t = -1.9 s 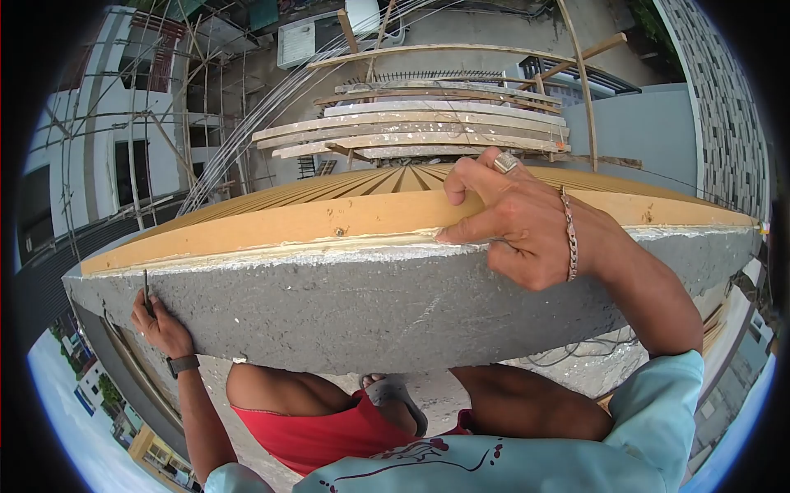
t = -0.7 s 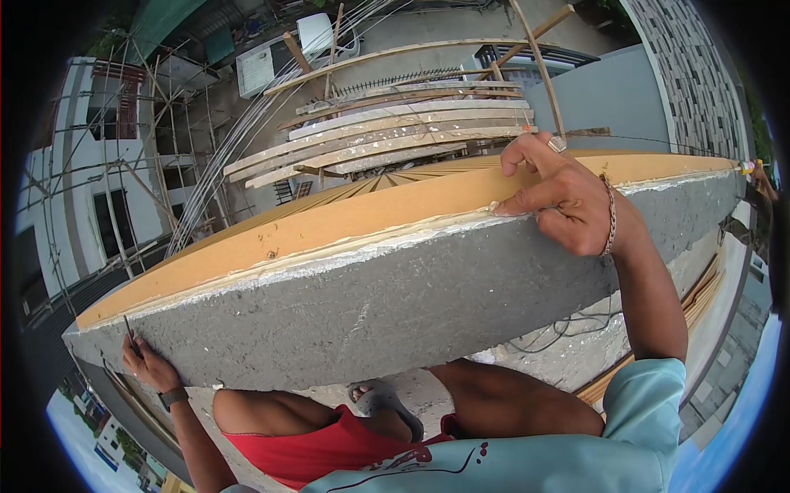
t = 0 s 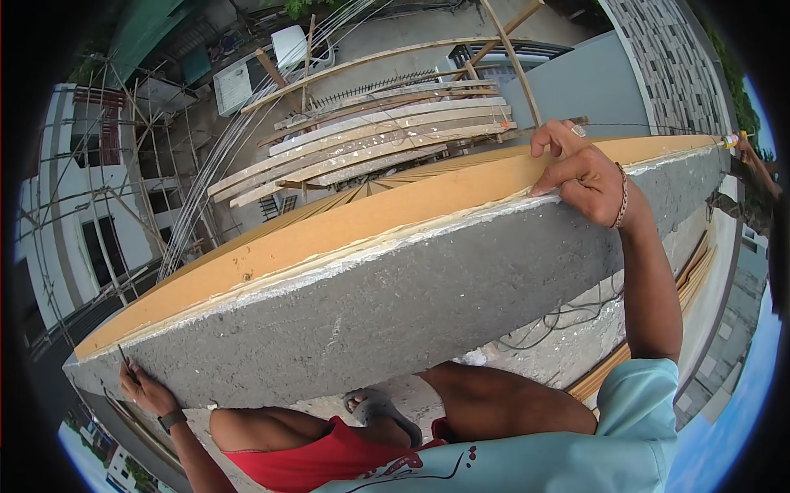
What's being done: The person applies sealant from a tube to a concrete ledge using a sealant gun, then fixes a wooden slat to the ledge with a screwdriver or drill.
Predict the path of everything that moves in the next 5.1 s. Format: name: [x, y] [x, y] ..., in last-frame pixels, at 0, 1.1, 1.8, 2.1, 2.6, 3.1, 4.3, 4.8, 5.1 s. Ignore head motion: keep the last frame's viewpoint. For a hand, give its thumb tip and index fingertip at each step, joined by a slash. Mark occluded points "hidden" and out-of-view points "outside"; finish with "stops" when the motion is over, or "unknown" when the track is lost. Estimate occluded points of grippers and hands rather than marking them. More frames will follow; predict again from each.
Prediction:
right hand: [568, 192]/[545, 190] [631, 202]/[586, 184] [627, 216]/[603, 190] [616, 205]/[594, 180] [579, 191]/[538, 174] [539, 217]/[475, 203] [449, 235]/[409, 231] [497, 223]/[451, 216] [527, 219]/[481, 210]

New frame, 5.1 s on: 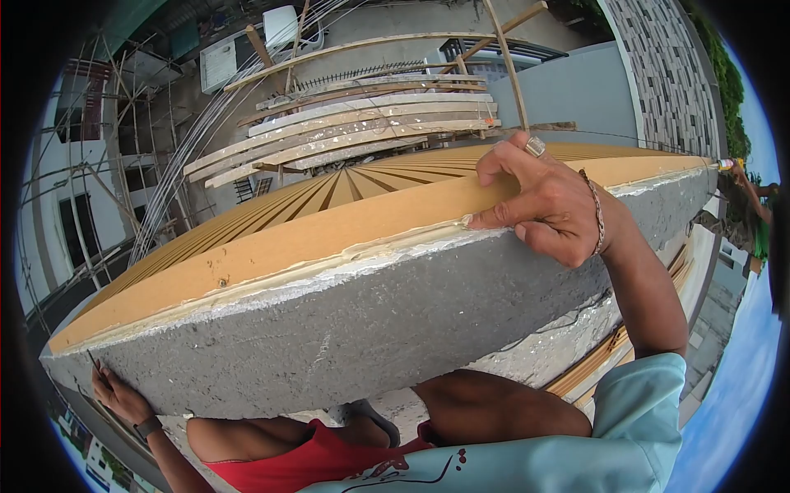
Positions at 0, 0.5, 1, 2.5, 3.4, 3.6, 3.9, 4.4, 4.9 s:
thin metal screwdriver: [94, 362] [93, 362] [93, 361] [93, 359] [107, 380] [270, 456] [390, 432] [526, 258] [517, 214]
right hand: [537, 237]/[489, 222] [567, 230]/[526, 213] [591, 223]/[556, 202] [632, 203]/[618, 190] [648, 176]/[655, 159] [644, 173]/[653, 156] [645, 175]/[654, 156] [681, 189]/[675, 174] [702, 179]/[690, 181]

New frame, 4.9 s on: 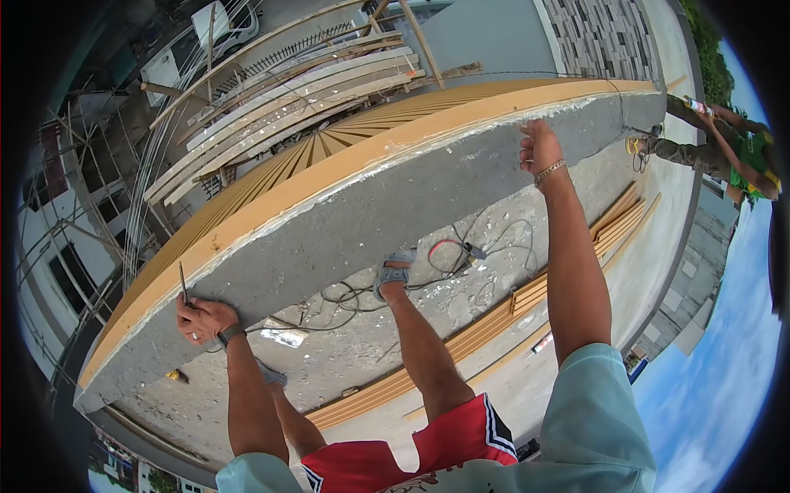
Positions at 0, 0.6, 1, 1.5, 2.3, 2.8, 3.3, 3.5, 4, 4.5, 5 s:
thin metal screwdriver: [183, 283] [185, 285] [187, 283] [190, 278] [156, 322] [138, 324] stops
left hand: [190, 296]/[178, 296] [184, 293]/[175, 292] [191, 296]/[178, 293] [193, 298]/[180, 293] [162, 337]/[154, 330] [147, 338]/[139, 334] stops
right hand: [528, 122]/[514, 127] [506, 89]/[516, 101] [480, 93]/[492, 106] [442, 102]/[458, 111] [360, 132]/[387, 132] [290, 169]/[321, 161] [238, 216]/[272, 207] [226, 225]/[260, 215] [196, 255]/[225, 247] [178, 276]/[205, 272] [184, 300]/[201, 285]

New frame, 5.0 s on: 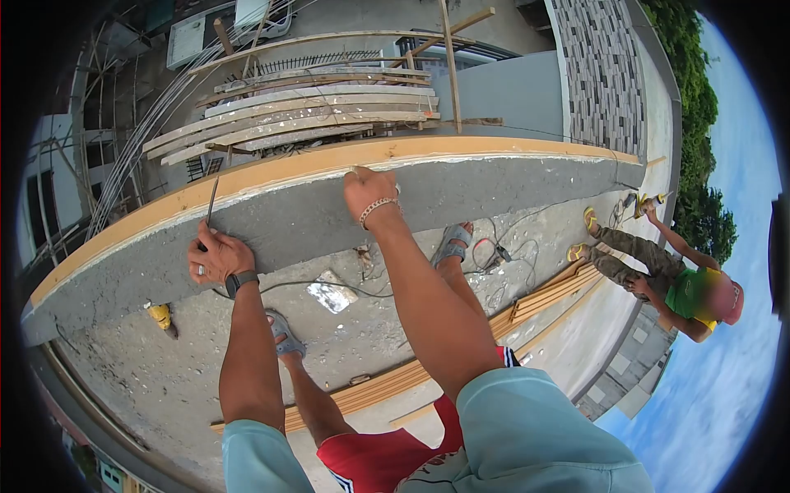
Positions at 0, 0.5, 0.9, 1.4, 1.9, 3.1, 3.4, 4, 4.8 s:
right hand: [354, 179]/[361, 179] [379, 196]/[385, 159] [386, 204]/[387, 167] [401, 186]/[403, 165] [356, 174]/[373, 169] [369, 147]/[374, 156] [377, 157]/[388, 163] [318, 166]/[329, 169] [394, 177]/[394, 153]

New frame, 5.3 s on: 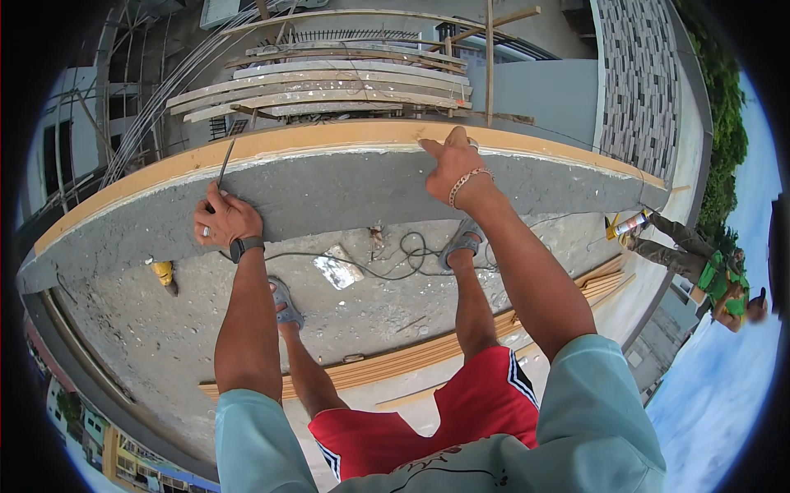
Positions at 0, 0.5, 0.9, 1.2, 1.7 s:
thin metal screwdriver: [225, 165] [223, 165] [221, 167] [219, 168] [235, 149]
left hand: [222, 193]/[212, 182] [224, 193]/[214, 180] [227, 188]/[217, 175] [222, 193]/[211, 181] [235, 174]/[226, 162]
right hand: [434, 170]/[424, 148] [429, 157]/[397, 146] [449, 154]/[425, 142] [475, 139]/[470, 141] [459, 128]/[472, 138]

